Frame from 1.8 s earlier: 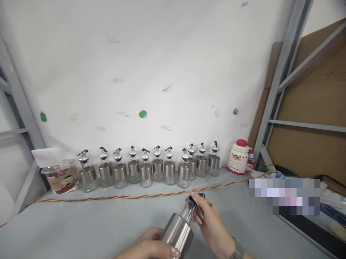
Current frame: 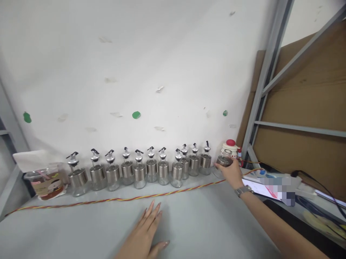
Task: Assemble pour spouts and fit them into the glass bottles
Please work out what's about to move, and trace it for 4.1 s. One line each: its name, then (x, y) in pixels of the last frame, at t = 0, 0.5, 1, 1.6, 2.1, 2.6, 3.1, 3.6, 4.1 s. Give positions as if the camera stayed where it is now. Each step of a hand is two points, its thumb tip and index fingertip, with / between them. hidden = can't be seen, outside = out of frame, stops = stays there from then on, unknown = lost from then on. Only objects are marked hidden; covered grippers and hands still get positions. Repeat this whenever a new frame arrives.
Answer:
glass bottle with steel sleeve: (223, 165) (217, 165) (215, 161) stops
black and silver pour spout: (207, 147) (207, 147) (207, 147) (206, 147) (211, 148) (211, 148) (210, 147) (210, 146) (160, 202)
left hand: (161, 241)/(165, 213) (159, 245)/(163, 218) (160, 245)/(163, 220) (163, 246)/(163, 222) (159, 235)/(162, 218) (164, 246)/(161, 222) (156, 224)/(157, 209) (156, 227)/(158, 210) (158, 242)/(154, 206)
right hand: (215, 162)/(227, 156) (217, 164)/(226, 158) (214, 166)/(214, 163) (205, 146)/(208, 144) (206, 149)/(212, 149) unknown

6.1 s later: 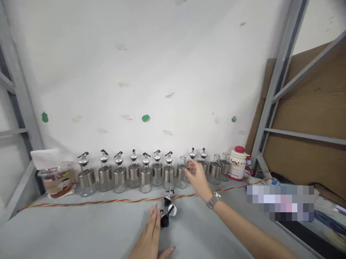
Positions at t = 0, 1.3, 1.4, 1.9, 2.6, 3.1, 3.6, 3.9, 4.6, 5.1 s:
black and silver pour spout: (192, 154) (195, 153) (195, 153) (165, 207) stops
black and silver pour spout: (203, 153) (203, 153) (203, 153) (203, 153) (205, 155) (208, 155) (211, 155) (206, 153) (171, 207) (171, 207)
left hand: (166, 246)/(161, 213) (169, 247)/(161, 214) (168, 248)/(161, 214) (166, 246)/(161, 212) (166, 247)/(161, 213) (167, 248)/(161, 213) (168, 248)/(161, 213) (165, 249)/(161, 212) (166, 249)/(161, 212) (172, 251)/(162, 213)
right hand: (185, 169)/(187, 161) (193, 153)/(195, 149) (191, 155)/(195, 149) (195, 167)/(197, 157) (202, 154)/(204, 154) unknown

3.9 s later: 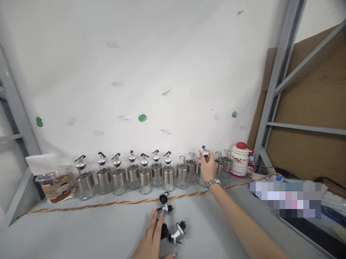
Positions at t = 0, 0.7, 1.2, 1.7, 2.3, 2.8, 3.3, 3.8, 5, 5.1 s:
black and silver pour spout: (205, 152) (170, 209) (170, 209) (170, 209) (170, 209) (170, 209) (170, 209) (170, 209) (170, 209) hidden
black and silver pour spout: (167, 158) (167, 158) (170, 158) (173, 156) (168, 166) (156, 188) (144, 213) (144, 213) hidden hidden
black and silver pour spout: (156, 155) (156, 155) (156, 155) (156, 155) (156, 155) (156, 155) (155, 155) (157, 157) (154, 183) (154, 202)
left hand: (167, 252)/(162, 214) (168, 253)/(162, 214) (174, 255)/(163, 215) (169, 253)/(162, 214) (166, 246)/(154, 207) (165, 247)/(157, 206) (165, 249)/(156, 208) (163, 248)/(156, 207) (163, 237)/(149, 203) (162, 234)/(147, 202)
right hand: (202, 153)/(205, 151) (173, 171)/(172, 163) (168, 162)/(166, 163) (170, 159)/(168, 162) (166, 172)/(164, 167) (156, 169)/(155, 169) (154, 162)/(159, 156) (155, 159)/(155, 159) (156, 188)/(154, 175) (153, 204)/(149, 188)

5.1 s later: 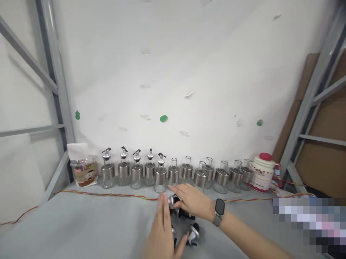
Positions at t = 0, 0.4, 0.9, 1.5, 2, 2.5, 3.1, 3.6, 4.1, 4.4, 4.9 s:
black and silver pour spout: (161, 159) (161, 158) (163, 156) (166, 154) (164, 190) hidden hidden hidden hidden hidden hidden
black and silver pour spout: (150, 154) (150, 154) (150, 154) (150, 154) (150, 154) (150, 154) (151, 153) (149, 154) (147, 155) (145, 153) (168, 175)
left hand: (180, 232)/(166, 198) (183, 240)/(171, 203) (181, 244)/(170, 206) (181, 247)/(171, 207) (178, 228)/(174, 219) (171, 211)/(171, 207) (156, 155)/(149, 151) (155, 154)/(151, 152) (154, 155)/(147, 155) (152, 153)/(148, 155) (172, 177)/(169, 169)
right hand: (173, 201)/(169, 185) (159, 161)/(159, 159) unknown

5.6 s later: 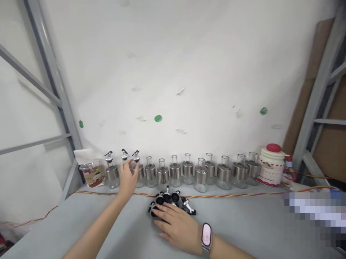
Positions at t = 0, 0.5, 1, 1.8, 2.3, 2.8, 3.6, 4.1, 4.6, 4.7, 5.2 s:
glass bottle with steel sleeve: (124, 170) (124, 170) (124, 170) (124, 170) (124, 170) (124, 170) (127, 174) (125, 180) (123, 182) (122, 181) (121, 177)
black and silver pour spout: (136, 156) (136, 156) (135, 155) (133, 154) (135, 150) (135, 166) (134, 202) stops
black and silver pour spout: (124, 155) (124, 155) (124, 155) (124, 155) (124, 155) (124, 155) (124, 154) (122, 157) (118, 158) (119, 157) (127, 171)
left hand: (138, 165)/(134, 160) (141, 155)/(139, 153) unknown
right hand: (160, 236)/(154, 223) (160, 237)/(156, 226) (160, 236)/(157, 226) (160, 238)/(157, 225) (160, 237)/(157, 225) (162, 236)/(153, 227) (159, 235)/(156, 229) (160, 236)/(156, 230) stops

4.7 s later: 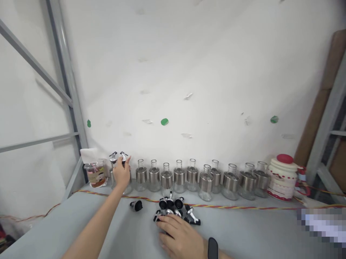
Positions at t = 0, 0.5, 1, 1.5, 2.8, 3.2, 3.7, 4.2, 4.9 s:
black and silver pour spout: (123, 158) (131, 173) (140, 204) (140, 204) hidden hidden hidden hidden hidden
black and silver pour spout: (113, 157) (113, 157) (113, 157) (113, 157) (138, 208) hidden hidden hidden hidden
left hand: (129, 159)/(126, 157) (135, 176)/(132, 179) (130, 177)/(127, 173) (117, 157)/(115, 155) (137, 211)/(138, 201) (159, 209)/(159, 192) (174, 225)/(179, 206) (178, 241)/(178, 229) (179, 244)/(175, 245)
right hand: (162, 247)/(160, 238) (162, 246)/(159, 239) (161, 246)/(159, 239) (161, 247)/(159, 238) (166, 239)/(157, 229) (199, 219)/(188, 210) (202, 220)/(194, 213) (192, 226)/(188, 221) (207, 199)/(202, 196)

